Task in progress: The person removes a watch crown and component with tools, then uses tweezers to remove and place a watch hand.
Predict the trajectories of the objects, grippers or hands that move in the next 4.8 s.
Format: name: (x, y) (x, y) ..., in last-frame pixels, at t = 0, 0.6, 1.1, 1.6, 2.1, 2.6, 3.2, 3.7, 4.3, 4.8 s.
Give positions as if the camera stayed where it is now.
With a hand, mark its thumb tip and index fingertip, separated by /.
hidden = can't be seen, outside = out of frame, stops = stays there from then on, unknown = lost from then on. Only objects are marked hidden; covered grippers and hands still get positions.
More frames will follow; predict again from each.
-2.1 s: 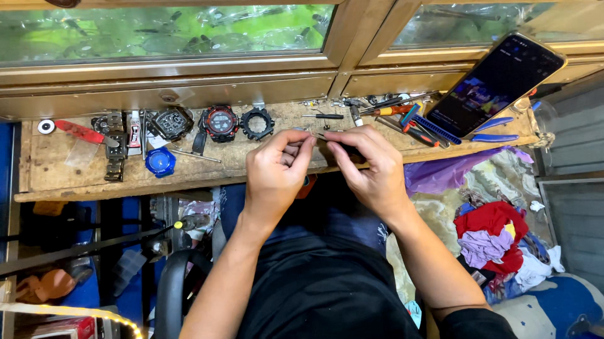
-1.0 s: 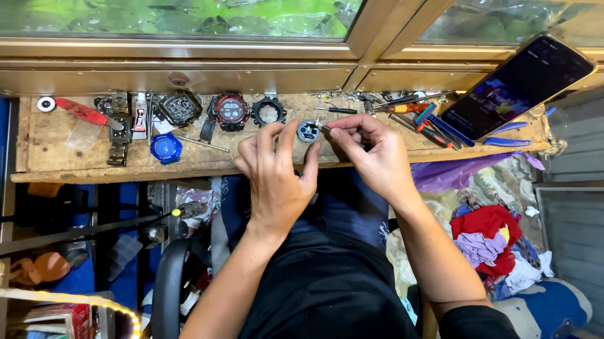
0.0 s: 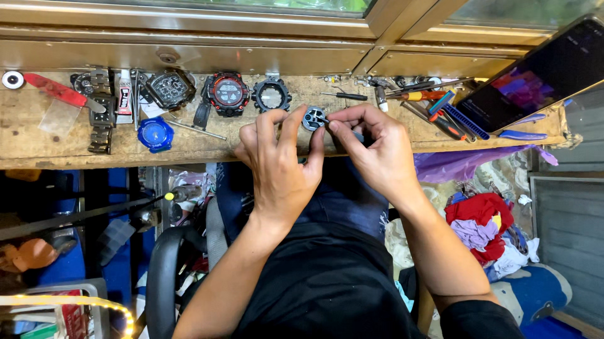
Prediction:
right hand: (331, 122)/(331, 114) (333, 124)/(333, 118) (342, 126)/(342, 117) (332, 125)/(331, 117) (331, 124)/(330, 117) (330, 122)/(329, 115) (331, 126)/(330, 118) (340, 117)/(338, 100) (330, 128)/(326, 122) (331, 127)/(327, 124)

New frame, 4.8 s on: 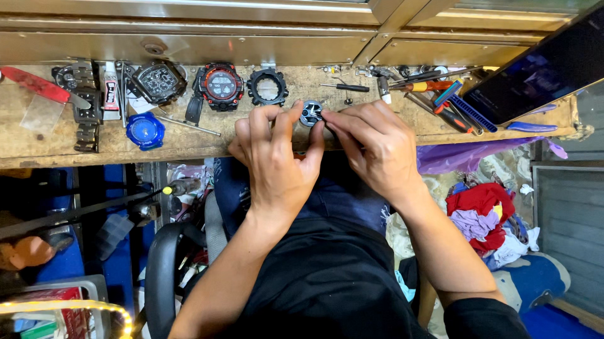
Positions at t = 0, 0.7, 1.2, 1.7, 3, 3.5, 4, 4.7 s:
black tweezers: (342, 132) (362, 125) (377, 121) (365, 128) (370, 126) (368, 127) (365, 127) (360, 123)
left hand: (320, 125)/(300, 108) (320, 125)/(302, 111) (319, 127)/(303, 113) (320, 126)/(301, 106) (336, 117)/(335, 111) (335, 114)/(334, 101) (330, 109)/(333, 101) (318, 104)/(320, 101)
right hand: (330, 121)/(326, 117) (333, 122)/(323, 122) (363, 112)/(359, 99) (351, 118)/(348, 114) (342, 116)/(343, 108) (343, 117)/(342, 108) stops

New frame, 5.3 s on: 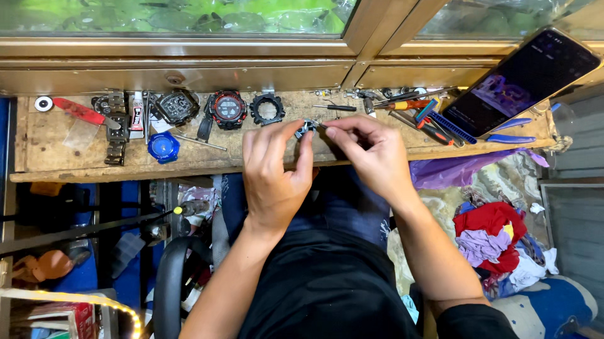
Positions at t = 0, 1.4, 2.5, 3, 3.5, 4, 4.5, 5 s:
black tweezers: (345, 134) (333, 134) (335, 132) (343, 137) (336, 141) (333, 142) (332, 142) (340, 141)

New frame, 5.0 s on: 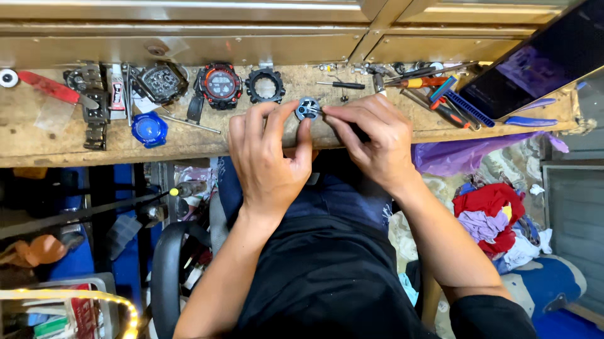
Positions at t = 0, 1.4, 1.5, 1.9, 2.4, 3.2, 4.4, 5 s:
black tweezers: (347, 124) (409, 140) (409, 140) (409, 140) hidden hidden hidden hidden
empty black watch case: (264, 87) (267, 94) (274, 101) (295, 125) (313, 154) (320, 158) (320, 163) (321, 157)
left hand: (305, 119)/(297, 102) (283, 120)/(249, 81) (289, 127)/(260, 84) (311, 154)/(276, 105) (306, 165)/(301, 133) (314, 177)/(314, 143) (314, 173)/(314, 146) (310, 171)/(317, 135)
right hand: (328, 114)/(325, 109) (303, 129)/(299, 92) (300, 122)/(295, 85) (307, 117)/(311, 100) (330, 149)/(341, 125) (332, 154)/(342, 137) (332, 163)/(350, 138) (327, 151)/(345, 131)

